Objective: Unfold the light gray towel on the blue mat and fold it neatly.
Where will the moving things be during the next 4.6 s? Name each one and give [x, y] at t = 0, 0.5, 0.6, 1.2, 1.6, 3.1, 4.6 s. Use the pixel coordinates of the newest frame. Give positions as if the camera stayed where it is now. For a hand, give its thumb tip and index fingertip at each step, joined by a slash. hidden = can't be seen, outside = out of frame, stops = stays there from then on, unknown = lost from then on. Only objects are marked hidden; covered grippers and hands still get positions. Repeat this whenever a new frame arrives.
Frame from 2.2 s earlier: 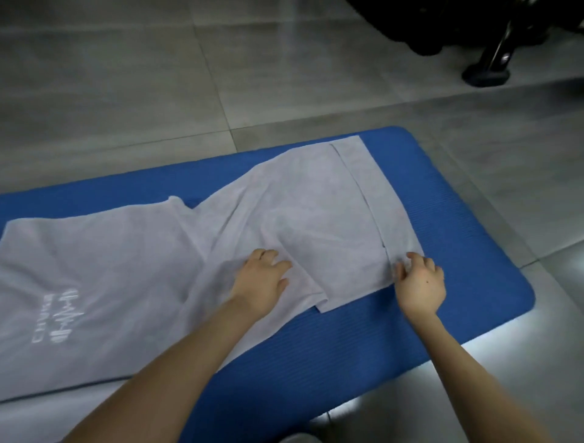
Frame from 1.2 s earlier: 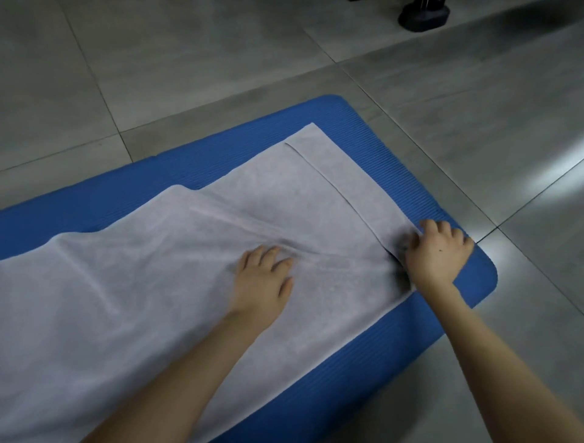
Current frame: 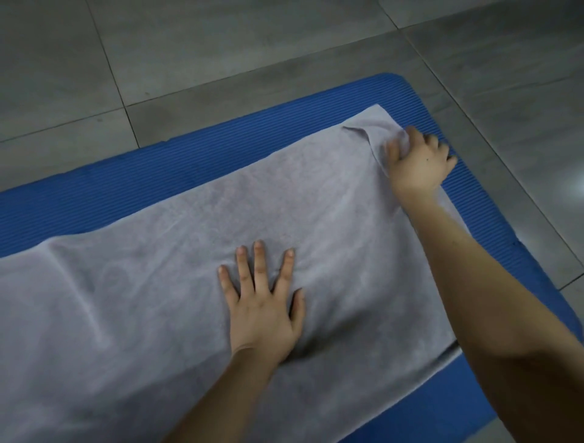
light gray towel: [173, 320] [161, 359] [149, 373] [162, 365] [24, 439] [271, 348] [366, 285]
left hand: [298, 289]/[284, 250] [282, 289]/[278, 253] [226, 318]/[224, 282] outside outside [216, 361]/[229, 357] [397, 97]/[404, 105]
right hand: [394, 145]/[410, 133] [333, 255]/[345, 225] [277, 283]/[289, 256] outside outside [299, 224]/[299, 210] [529, 291]/[539, 299]

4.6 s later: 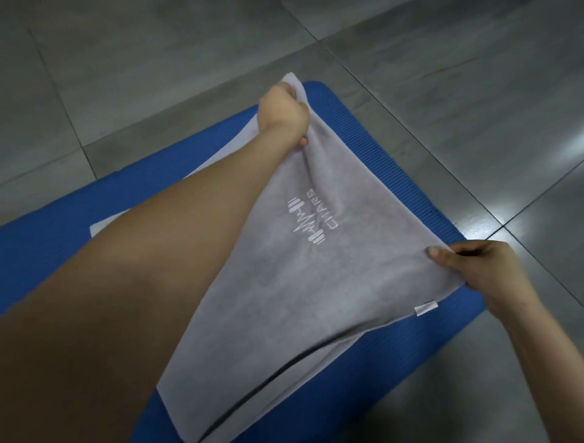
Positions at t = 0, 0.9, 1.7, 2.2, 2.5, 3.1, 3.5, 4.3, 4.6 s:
light gray towel: [292, 265] [274, 267] [254, 282] [256, 284] [263, 282] [271, 277] [267, 269] [263, 263] [265, 272]
left hand: [291, 106]/[299, 111] [176, 369]/[180, 374] outside outside outside [210, 259]/[203, 234] [217, 230]/[206, 207] stops
right hand: [424, 248]/[434, 253] [257, 387]/[262, 372] [244, 425]/[237, 431] [257, 425]/[238, 433] [268, 415]/[246, 431] [302, 204]/[301, 190] [301, 147]/[308, 136] [321, 142]/[336, 131] [390, 238]/[406, 226]

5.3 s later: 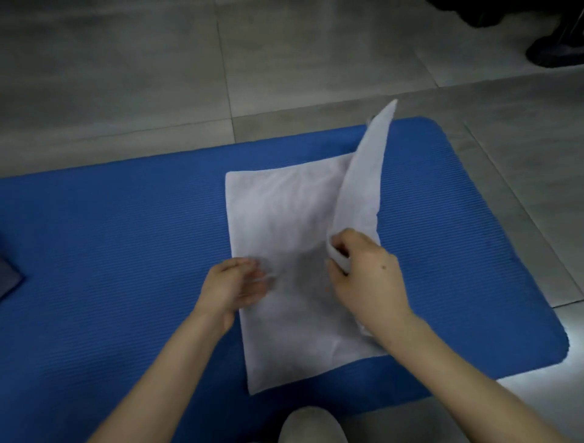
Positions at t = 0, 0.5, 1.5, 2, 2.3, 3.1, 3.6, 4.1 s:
light gray towel: [310, 265] [297, 258] [289, 266] [282, 268] [218, 266] [231, 271] [229, 299] [228, 268]
left hand: [254, 265]/[262, 264] [252, 296]/[258, 293] [264, 309]/[258, 317] [260, 345]/[243, 352] [129, 285]/[127, 285] [161, 365]/[176, 319] [120, 352]/[132, 353] [137, 251]/[141, 251]
right hand: [332, 261]/[335, 254] [259, 272]/[270, 275] [255, 198]/[256, 193] [272, 216]/[271, 212] [290, 247]/[283, 243] [312, 313]/[308, 299] [330, 320]/[317, 310] [304, 224]/[306, 221]

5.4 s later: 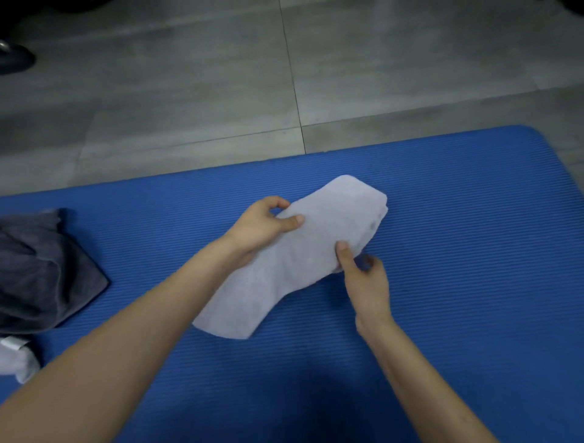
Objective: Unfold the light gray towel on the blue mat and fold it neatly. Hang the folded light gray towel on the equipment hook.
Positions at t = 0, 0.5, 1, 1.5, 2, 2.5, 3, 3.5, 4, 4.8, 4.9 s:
light gray towel: [292, 254] [302, 256] [302, 210] outside hidden hidden hidden hidden hidden outside outside
left hand: [306, 216]/[296, 214] [301, 238]/[290, 180] [288, 205]/[272, 174] [187, 22]/outside unknown
right hand: [337, 240]/[345, 257] [323, 238]/[360, 171] [316, 182]/[309, 143] [237, 10]/outside unknown

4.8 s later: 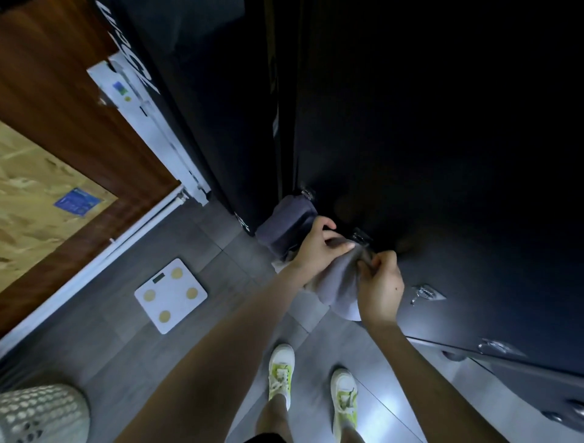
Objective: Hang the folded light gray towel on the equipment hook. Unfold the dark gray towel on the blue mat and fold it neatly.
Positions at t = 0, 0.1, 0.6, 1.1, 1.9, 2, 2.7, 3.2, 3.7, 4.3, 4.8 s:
light gray towel: [343, 279] [343, 277] [343, 271] [348, 280] [345, 282] [345, 281] [350, 304] hidden hidden hidden hidden
left hand: [350, 244]/[336, 229] [351, 241]/[335, 227] [347, 236]/[346, 240] [352, 242]/[347, 239] [352, 240]/[351, 250] [350, 239]/[347, 246] [427, 353]/[431, 361] outside unknown
right hand: [364, 263]/[372, 268] [364, 261]/[371, 267] [365, 261]/[365, 266] [367, 264]/[364, 258] [355, 271]/[352, 251] [357, 273]/[354, 253] [439, 427]/[430, 428] outside outside outside outside

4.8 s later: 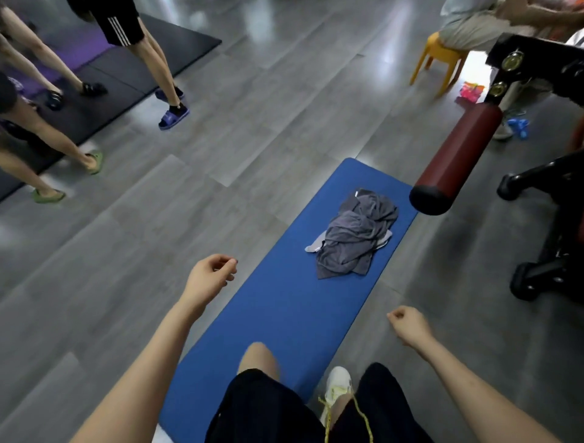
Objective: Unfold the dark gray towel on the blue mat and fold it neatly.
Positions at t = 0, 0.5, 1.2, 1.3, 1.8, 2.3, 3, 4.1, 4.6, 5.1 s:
dark gray towel: [354, 235] [354, 235] [354, 235] [354, 235] [354, 235] [354, 235] [352, 231] [275, 326] [273, 336] [277, 331]
left hand: [233, 259]/[238, 264] [209, 147]/[209, 152] [241, 96]/[240, 101] [250, 98]/[248, 102] [291, 143]/[290, 144] [310, 205]/[313, 204] [332, 225]/[334, 227] [284, 320]/[286, 323] [285, 287]/[288, 287] [263, 304]/[268, 304]
right hand: [387, 314]/[388, 321] [320, 235]/[316, 240] [270, 193]/[263, 191] [272, 188]/[266, 186] [285, 192]/[283, 195] [296, 238]/[298, 241] [315, 264]/[318, 266] [261, 352]/[264, 355] [263, 310]/[268, 312] [269, 313]/[268, 313]

